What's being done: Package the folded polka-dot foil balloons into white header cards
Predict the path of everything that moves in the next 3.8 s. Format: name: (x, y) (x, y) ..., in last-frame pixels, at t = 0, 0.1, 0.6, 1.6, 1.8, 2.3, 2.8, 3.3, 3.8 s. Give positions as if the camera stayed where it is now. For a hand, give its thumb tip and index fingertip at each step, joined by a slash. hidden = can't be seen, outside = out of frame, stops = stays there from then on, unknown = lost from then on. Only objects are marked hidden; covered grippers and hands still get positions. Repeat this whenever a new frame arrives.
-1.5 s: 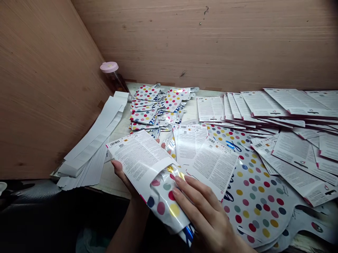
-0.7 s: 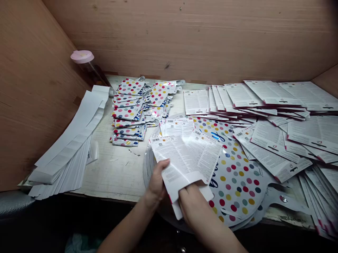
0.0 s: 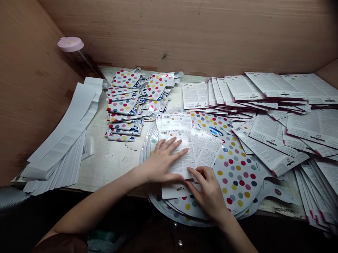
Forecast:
white header card: (177, 160) (176, 159) (175, 155) (186, 158) (184, 153) (177, 179) (175, 177) (173, 176) (176, 178)
left hand: (183, 182)/(189, 155) (179, 187)/(188, 157) (172, 145)/(176, 141) (171, 137)/(175, 134) (174, 144)/(174, 141) (183, 162)/(188, 147) (187, 173)/(194, 159) unknown
right hand: (193, 179)/(189, 168) (195, 181)/(191, 171) (194, 188)/(182, 173) (176, 154)/(170, 145) (171, 155)/(168, 151) (198, 185)/(193, 185) (195, 185)/(190, 186) (192, 181)/(189, 185) (199, 228)/(201, 225)

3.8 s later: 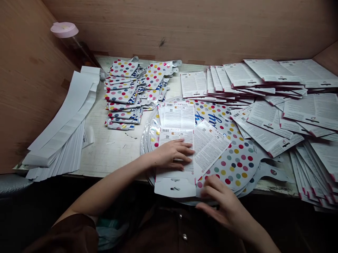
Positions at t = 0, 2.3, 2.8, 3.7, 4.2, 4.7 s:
white header card: (210, 148) (151, 152) (128, 150) (82, 147) (115, 137) (166, 143)
folded polka-dot foil balloon: hidden hidden hidden (113, 130) (146, 139) hidden
right hand: (198, 205)/(200, 202) (189, 157)/(189, 152) (131, 145)/(127, 162) (136, 131)/(112, 120) (148, 163)/(129, 149) unknown

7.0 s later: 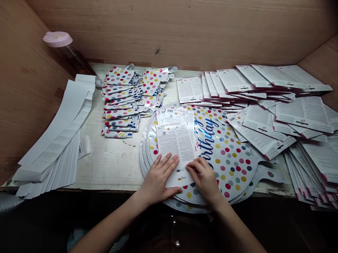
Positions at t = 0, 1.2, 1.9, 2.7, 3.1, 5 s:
white header card: (177, 151) (176, 151) (178, 149) (175, 91) stops
white header card: (178, 117) (178, 117) (178, 117) (167, 134) (154, 132) (56, 160)
left hand: (181, 189)/(180, 160) (182, 190)/(180, 160) (171, 168)/(160, 160) (160, 134)/(142, 121) (149, 142)/(144, 136) (56, 161)/(76, 137)
right hand: (190, 166)/(187, 167) (190, 180)/(190, 185) (184, 169)/(195, 166) (248, 84)/(261, 81) (185, 154)/(177, 153) (112, 83)/(110, 74)

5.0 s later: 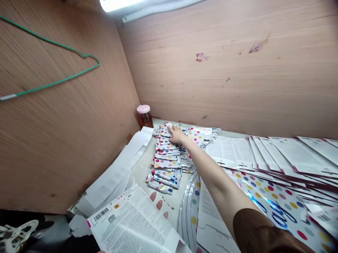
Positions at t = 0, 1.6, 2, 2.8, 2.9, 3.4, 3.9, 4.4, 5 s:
white header card: (135, 226) outside outside (235, 250) (235, 250) (235, 250) outside (237, 246) (234, 238)
left hand: (127, 219)/(139, 188) (214, 239)/(243, 233) unknown

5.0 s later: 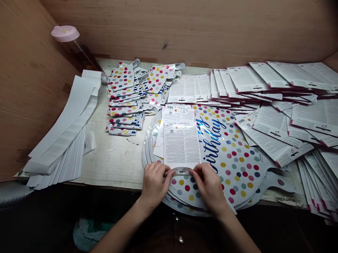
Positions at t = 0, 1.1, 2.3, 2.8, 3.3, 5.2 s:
white header card: (182, 148) hidden (193, 86) stops
white header card: (178, 115) (176, 131) (135, 150) hidden (46, 145) (177, 145)
left hand: (172, 170)/(169, 171) (165, 137)/(158, 134) (153, 184)/(154, 173) unknown

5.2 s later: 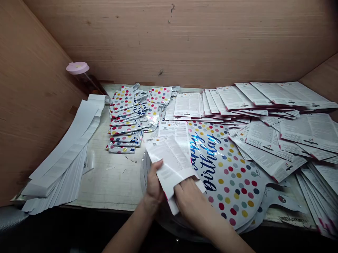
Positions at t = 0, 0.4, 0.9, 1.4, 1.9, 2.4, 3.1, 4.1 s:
white header card: (172, 167) (177, 171) (177, 170) (177, 170) (179, 173) (180, 176) (180, 167) (192, 102)
white header card: (174, 131) (174, 131) (174, 131) (174, 131) (174, 131) (174, 131) (174, 131) (169, 150)
left hand: (165, 163)/(173, 155) (175, 183)/(182, 169) (185, 218)/(185, 179) (185, 219)/(185, 180) unknown

